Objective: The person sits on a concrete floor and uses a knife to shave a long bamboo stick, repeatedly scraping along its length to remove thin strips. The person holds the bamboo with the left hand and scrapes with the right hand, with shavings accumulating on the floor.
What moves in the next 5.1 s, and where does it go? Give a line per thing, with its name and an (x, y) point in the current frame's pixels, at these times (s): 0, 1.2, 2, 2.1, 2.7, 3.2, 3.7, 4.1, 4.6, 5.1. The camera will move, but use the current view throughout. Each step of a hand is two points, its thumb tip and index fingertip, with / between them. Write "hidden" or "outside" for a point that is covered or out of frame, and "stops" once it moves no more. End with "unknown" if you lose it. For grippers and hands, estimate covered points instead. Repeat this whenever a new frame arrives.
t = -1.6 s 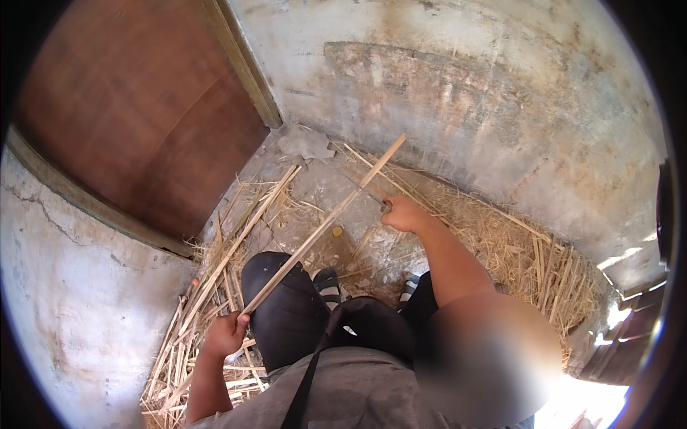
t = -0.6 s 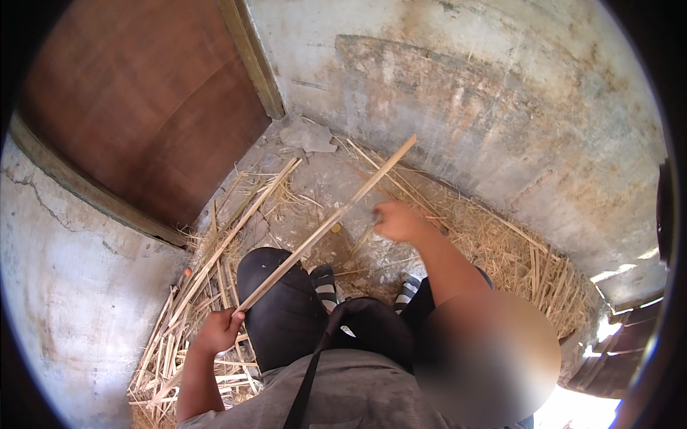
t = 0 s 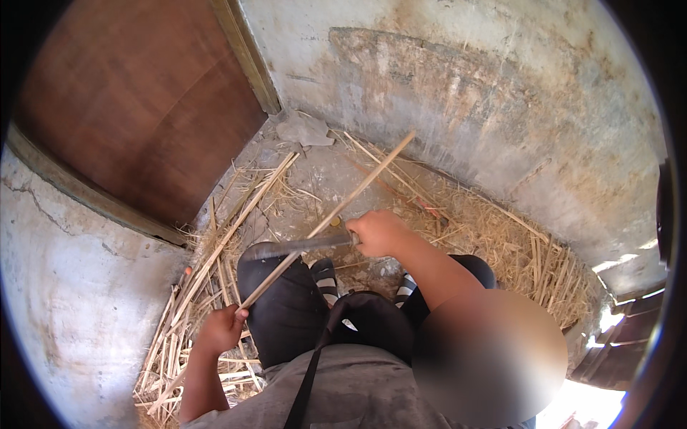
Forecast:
long flat bamboo strip: (307, 239) (301, 239) (301, 236) (296, 231) (297, 231) (299, 234) (305, 228) (311, 235) (320, 241) (318, 248)
long dark machete knife: (311, 245) (351, 195) (346, 201) (334, 196) (308, 228) (311, 230) (398, 142) (368, 155) (365, 158) (388, 145)
left hand: (247, 310)/(237, 321) (250, 303)/(243, 314) (251, 303)/(242, 311) (248, 302)/(242, 311) (250, 303)/(243, 313) (247, 306)/(240, 316) (255, 308)/(243, 316) (259, 305)/(244, 313) (262, 315)/(244, 302) (225, 349)/(216, 345)
right hand: (366, 246)/(357, 233) (371, 222)/(375, 207) (380, 220)/(377, 211) (374, 223)/(372, 213) (359, 235)/(355, 223) (361, 238)/(352, 225) (382, 184)/(389, 185) (365, 205)/(358, 190) (366, 210)/(356, 195) (380, 192)/(376, 181)

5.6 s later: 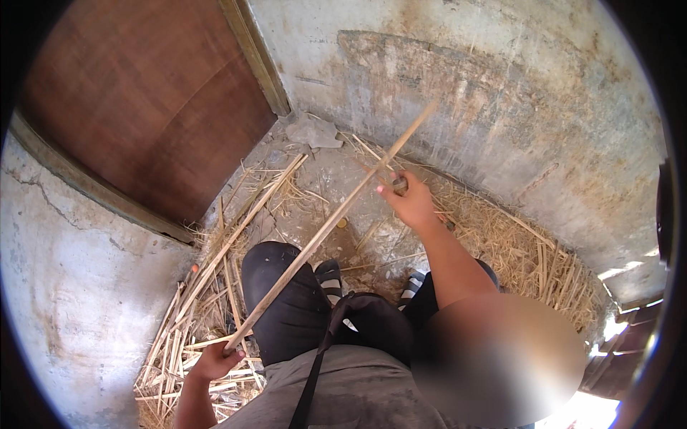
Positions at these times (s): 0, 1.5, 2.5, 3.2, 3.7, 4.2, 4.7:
long flat bamboo strip: (321, 235) (314, 231) (304, 231) (305, 233) (309, 237) (306, 232) (303, 229)
long dark machete knife: (384, 164) (319, 210) (307, 251) (301, 264) (321, 227) (326, 204) (327, 198)
left hand: (242, 351)/(236, 351) (254, 322)/(245, 330) (251, 326)/(246, 331) (252, 330)/(245, 335) (251, 334)/(245, 337) (247, 339)/(240, 340) (240, 338)/(234, 341)
right hand: (380, 187)/(396, 175) (359, 235)/(358, 223) (349, 246)/(347, 235) (344, 249)/(340, 238) (356, 231)/(353, 219) (371, 219)/(369, 210) (371, 218)/(371, 208)

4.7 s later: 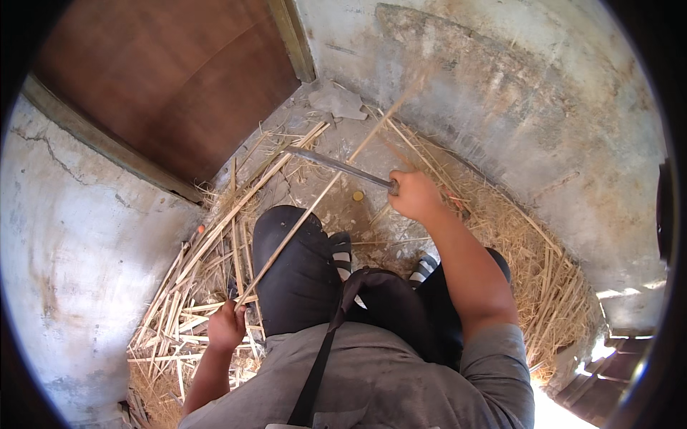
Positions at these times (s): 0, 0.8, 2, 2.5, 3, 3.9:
long flat bamboo strip: (320, 198) (329, 207) (317, 204) (326, 190) (330, 205) (342, 202)
long dark machete knife: (350, 169) (364, 172) (354, 171) (421, 117) (450, 120) (450, 109)
left hand: (243, 307)/(236, 310) (239, 310)/(231, 311) (232, 315)/(227, 317) (229, 315)/(224, 316) (224, 317)/(214, 315) (250, 291)/(245, 273)
right hand: (393, 196)/(394, 185) (402, 192)/(396, 181) (398, 192)/(397, 179) (419, 165)/(426, 164) (417, 154)/(421, 155) (423, 148)/(423, 144)

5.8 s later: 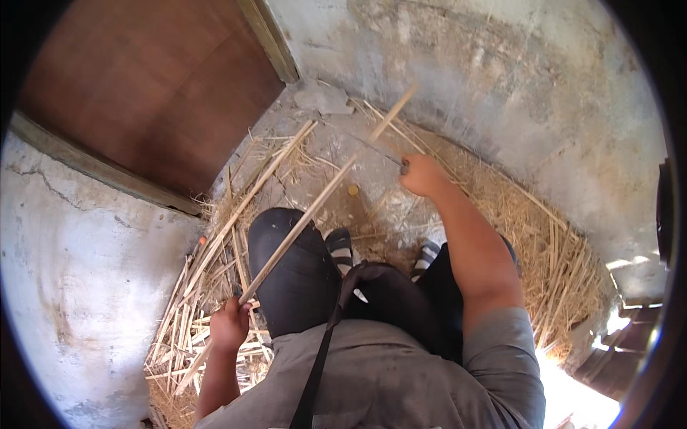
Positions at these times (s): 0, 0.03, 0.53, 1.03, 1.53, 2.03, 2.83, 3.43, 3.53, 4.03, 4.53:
long dark machete knife: (378, 150) (377, 148) (393, 145) (377, 141) (337, 183) (363, 158) (346, 179) (367, 145) (348, 175) (330, 188) (343, 180)
left hand: (247, 304)/(238, 307) (246, 304)/(237, 308) (230, 309)/(223, 312) (241, 305)/(233, 302) (259, 302)/(250, 307) (256, 301)/(249, 310) (251, 312)/(245, 317) (254, 317)/(246, 323) (255, 316)/(248, 323) (253, 312)/(246, 319) (258, 308)/(249, 316)
right hand: (399, 178)/(395, 171) (402, 172)/(399, 165) (407, 170)/(407, 160) (389, 173)/(399, 157) (370, 196)/(374, 184) (385, 180)/(383, 168) (378, 192)/(374, 183) (395, 173)/(392, 162) (384, 192)/(380, 178) (380, 200)/(379, 186) (389, 195)/(387, 178)

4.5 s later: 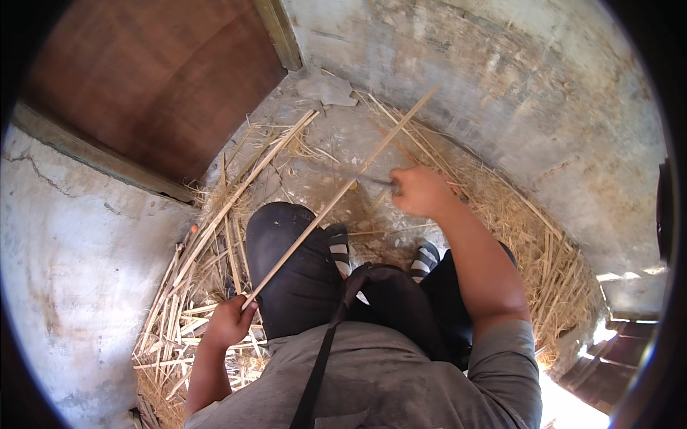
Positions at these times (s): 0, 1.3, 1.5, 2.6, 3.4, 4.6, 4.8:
long flat bamboo strip: (323, 212) (324, 203) (325, 203) (325, 213) (313, 203) (309, 223) (314, 220)
long dark machete knife: (354, 177) (354, 156) (340, 182) (343, 188) (329, 195) (400, 159) (396, 162)
left hand: (255, 304)/(245, 311) (257, 302)/(248, 311) (258, 303)/(250, 312) (250, 310)/(244, 311) (233, 314)/(227, 320) (223, 305)/(213, 311) (226, 303)/(216, 310)
right hand: (401, 197)/(399, 179) (398, 188)/(399, 175) (391, 199)/(390, 186) (385, 200)/(382, 188) (381, 207)/(378, 190) (407, 183)/(406, 170) (407, 190)/(404, 178)

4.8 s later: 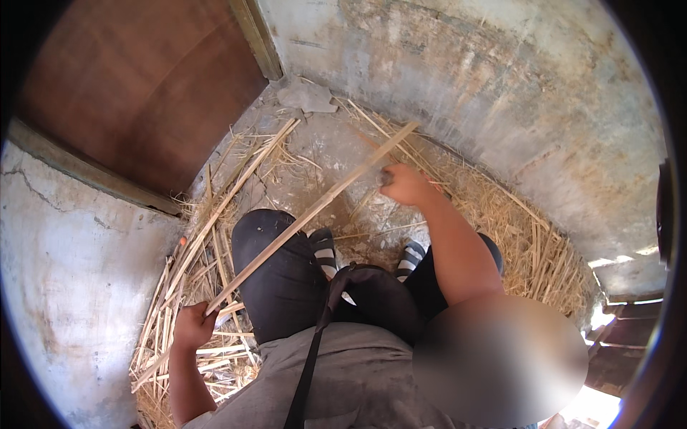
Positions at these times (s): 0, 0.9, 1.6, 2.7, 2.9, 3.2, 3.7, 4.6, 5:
long flat bamboo strip: (296, 226) (292, 224) (291, 217) (304, 212) (317, 205) (310, 207) (305, 198) (294, 196) (303, 196)
long dark machete knife: (372, 164) (375, 163) (365, 161) (378, 145) (311, 189) (350, 160) (308, 191) (306, 187) (333, 162)
left hand: (216, 313)/(207, 321) (213, 307)/(205, 316) (216, 306)/(207, 315) (237, 303)/(228, 314) (260, 301)/(245, 313) (255, 297)/(244, 311) (255, 296)/(244, 311) (252, 289)/(244, 304) (254, 290)/(243, 304)
right hand: (384, 190)/(381, 179) (385, 187)/(383, 172) (376, 186)/(374, 172) (375, 166)/(390, 153) (351, 207)/(351, 188) (367, 183)/(367, 173) (355, 209)/(350, 199) (352, 208)/(348, 196) (364, 192)/(360, 181)

